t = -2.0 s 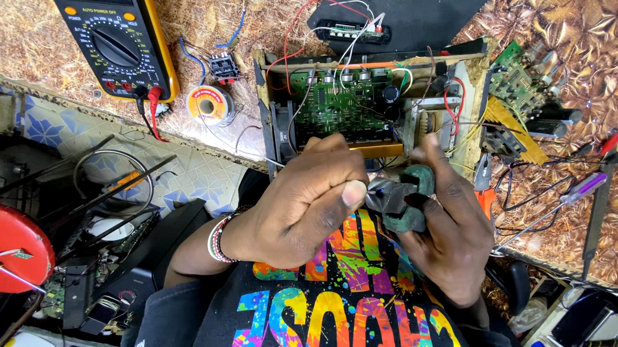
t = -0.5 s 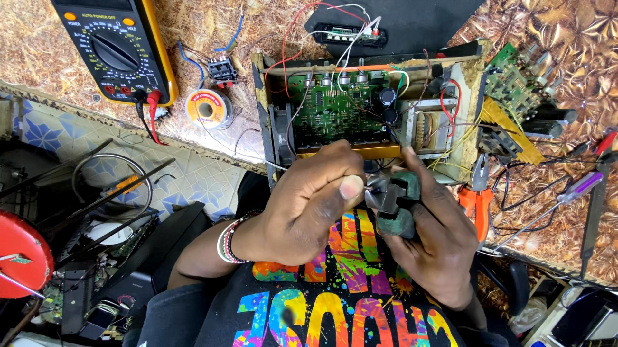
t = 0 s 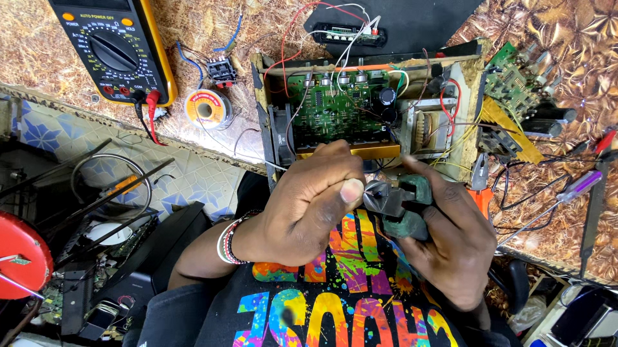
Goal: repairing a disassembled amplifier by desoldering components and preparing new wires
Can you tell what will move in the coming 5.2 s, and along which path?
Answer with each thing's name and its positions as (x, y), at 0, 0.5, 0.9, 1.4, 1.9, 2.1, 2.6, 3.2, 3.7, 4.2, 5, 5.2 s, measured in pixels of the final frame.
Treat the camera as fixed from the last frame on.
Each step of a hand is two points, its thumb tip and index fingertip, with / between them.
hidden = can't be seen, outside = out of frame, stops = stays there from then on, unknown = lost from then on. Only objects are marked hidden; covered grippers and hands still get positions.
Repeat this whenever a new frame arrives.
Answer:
green-handled wire cutters: (402, 203) (405, 205) (404, 203) (376, 184) (419, 191) (402, 196) (392, 199) (404, 184) (409, 188) (411, 189) (417, 191) (419, 195)
blue wire: hidden hidden hidden hidden hidden hidden (348, 186) (373, 166) (382, 168) hidden hidden hidden
left hand: (350, 184)/(339, 209) (354, 182)/(339, 209) (360, 188)/(342, 210) (348, 149)/(341, 155) (350, 183)/(369, 157) (343, 195)/(366, 90) (331, 195)/(384, 114) (362, 169)/(370, 157) (363, 173)/(375, 157) (357, 174)/(376, 160) (359, 175)/(378, 165) (360, 175)/(375, 166)
right hand: (400, 217)/(410, 211) (403, 213)/(413, 207) (397, 217)/(412, 215) (356, 207)/(361, 192) (391, 199)/(402, 191) (398, 209)/(412, 208) (393, 213)/(409, 215) (392, 197)/(407, 196) (399, 203)/(414, 207) (402, 201)/(423, 211) (406, 202)/(424, 205) (410, 199)/(434, 217)

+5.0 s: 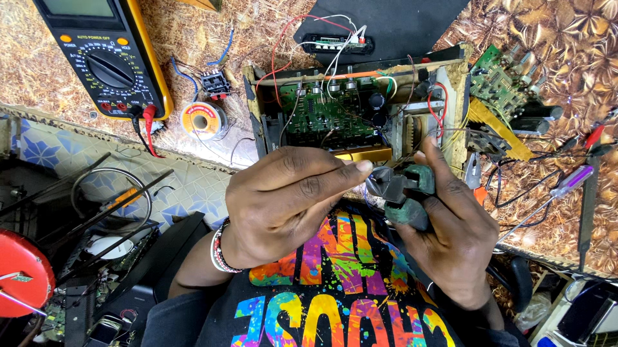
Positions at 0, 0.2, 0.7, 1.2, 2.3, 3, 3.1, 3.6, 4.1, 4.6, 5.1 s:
green-handled wire cutters: (406, 192) (408, 196) (413, 195) (413, 196) (418, 195) (413, 191) (403, 192) (356, 177) (362, 171) (385, 183) (410, 171)
blue wire: hidden hidden hidden hidden hidden hidden hidden (328, 133) (325, 132) (347, 168) (320, 161)
left hand: (344, 179)/(361, 168) (346, 178)/(358, 169) (357, 181)/(364, 172) (356, 183)/(363, 176) (353, 189)/(363, 178) (353, 187)/(357, 172) (352, 187)/(348, 177) (318, 131)/(301, 165) (305, 131)/(294, 169) (333, 167)/(328, 198) (309, 164)/(305, 188)
right hand: (395, 203)/(413, 205) (400, 200)/(424, 217) (404, 205)/(419, 202) (415, 209)/(427, 212) (427, 205)/(443, 214) (411, 202)/(430, 207) (400, 207)/(418, 208) (332, 208)/(338, 205) (337, 205)/(337, 203) (365, 199)/(376, 200) (374, 215)/(364, 211)

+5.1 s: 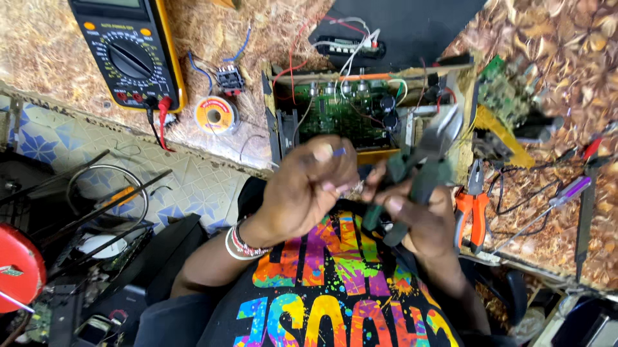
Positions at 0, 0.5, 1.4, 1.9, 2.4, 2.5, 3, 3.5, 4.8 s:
green-handled wire cutters: (422, 169) (446, 180) (394, 162) (358, 167) (392, 157) (402, 158) (435, 162) (427, 165) (386, 189)
blue wire: (339, 152) (285, 144) (268, 165) (269, 160) (254, 190) (261, 187) (278, 163) hidden hidden
blue wire: hidden (320, 204) (320, 204) (320, 204) (320, 204) (320, 204) (320, 204) hidden (346, 170)
left hand: (329, 154)/(323, 179) (303, 149)/(309, 97) (261, 169)/(254, 146) (266, 168)/(267, 150) (280, 170)/(297, 175) (288, 162)/(291, 147) (305, 149)/(283, 109) (315, 235)/(324, 230) (333, 182)/(342, 166)
right hand: (385, 211)/(375, 208) (402, 193)/(399, 189) (363, 181)/(366, 174) (334, 187)/(338, 171) (356, 185)/(360, 178) (363, 186)/(366, 180) (388, 182)/(392, 178) (385, 179)/(388, 175) (385, 208)/(401, 208)

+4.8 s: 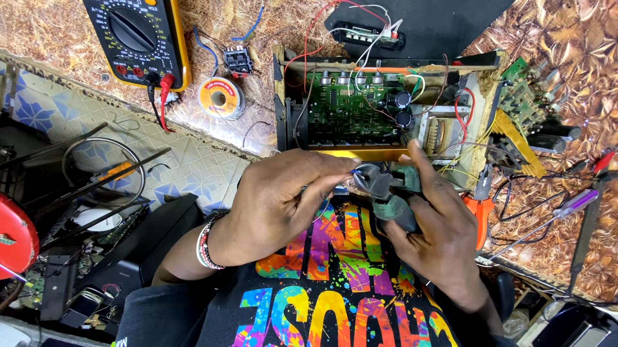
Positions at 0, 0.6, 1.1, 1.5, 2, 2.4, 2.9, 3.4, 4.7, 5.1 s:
green-handled wire cutters: (391, 190) (397, 193) (396, 194) (392, 201) (372, 201) (376, 199) (378, 199) (389, 197) (390, 190) (394, 195)
blue wire: (355, 172) (362, 178) (361, 182) (359, 185) (337, 193) (342, 185) (343, 186) (338, 175) (357, 173) (360, 176)
left hand: (339, 181)/(350, 165) (343, 186)/(357, 167) (341, 189)/(353, 178) (339, 204)/(345, 167) (331, 175)/(316, 199) (326, 176)/(317, 199) (332, 175)/(317, 200) (347, 180)/(349, 175) (344, 168)/(350, 159) (344, 171)/(352, 160)
right hand: (389, 209)/(406, 211) (395, 207)/(417, 214) (400, 208)/(421, 216) (388, 214)/(402, 209) (366, 220)/(375, 209) (373, 218)/(385, 213) (375, 219)/(383, 209) (381, 214)/(390, 199) (384, 207)/(403, 210) (385, 212)/(403, 211)

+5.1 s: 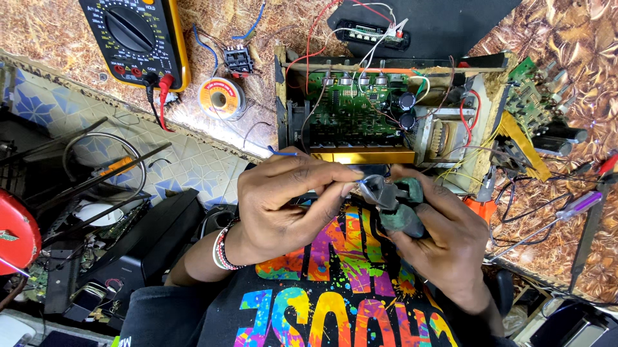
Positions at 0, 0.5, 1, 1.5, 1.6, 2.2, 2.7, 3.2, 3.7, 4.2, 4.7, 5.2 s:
green-handled wire cutters: (397, 200) (394, 198) (390, 203) (390, 205) (391, 205) (395, 206) (394, 208) (395, 207) (397, 208) (399, 208) (401, 208) (371, 197)
blue wire: (362, 183) (358, 184) (356, 187) (356, 189) (356, 189) (358, 194) (356, 199) (358, 199) (358, 199) (359, 198) (352, 192) (345, 161)
left hand: (346, 178)/(354, 169) (350, 176)/(347, 178) (352, 178)/(345, 183) (351, 183)/(346, 185) (352, 184)/(345, 186) (353, 185)/(348, 192) (351, 185)/(346, 194) (353, 193)/(348, 196) (354, 198)/(349, 195) (354, 196)/(348, 195) (354, 197)/(354, 186) (336, 161)/(326, 185)
right hand: (387, 217)/(405, 216) (386, 215)/(405, 214) (381, 220)/(395, 210) (384, 217)/(401, 217) (383, 216)/(402, 218) (387, 219)/(404, 217) (388, 226)/(398, 210) (387, 221)/(397, 203) (390, 223)/(403, 210) (390, 225)/(405, 208) (388, 222)/(407, 215) (359, 209)/(363, 201)

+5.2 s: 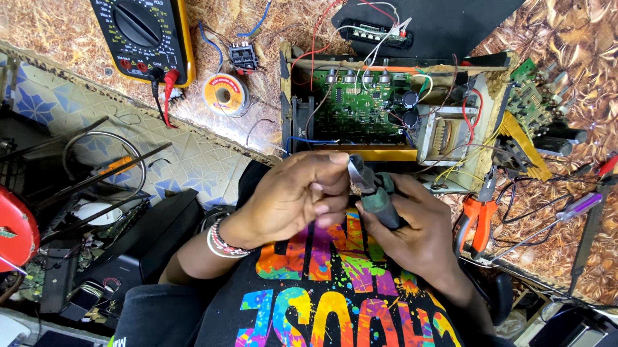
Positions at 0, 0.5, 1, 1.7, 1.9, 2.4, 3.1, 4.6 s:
green-handled wire cutters: (375, 195) (438, 192) (463, 190) (426, 189) (426, 193) (416, 190) (413, 197) (409, 202)
blue wire: (349, 159) (325, 151) (329, 193) (329, 193) (329, 193) hidden hidden hidden
thin brown wire: (315, 111) (315, 111) (315, 111) (349, 107) (361, 106) (396, 102) (391, 172) (383, 185)
left hand: (342, 156)/(332, 181) (314, 153)/(295, 184) (228, 155)/(226, 139) (337, 95)/(330, 75) (357, 111)/(358, 101) (379, 159)/(400, 143) (381, 176)/(377, 185) (371, 183)/(366, 202)
right hand: (362, 206)/(367, 198) (399, 212)/(396, 217) (419, 209)/(420, 210) (397, 203)/(401, 205) (400, 204)/(405, 202) (406, 205)/(418, 195) (406, 206)/(418, 205) (400, 220)/(411, 205)

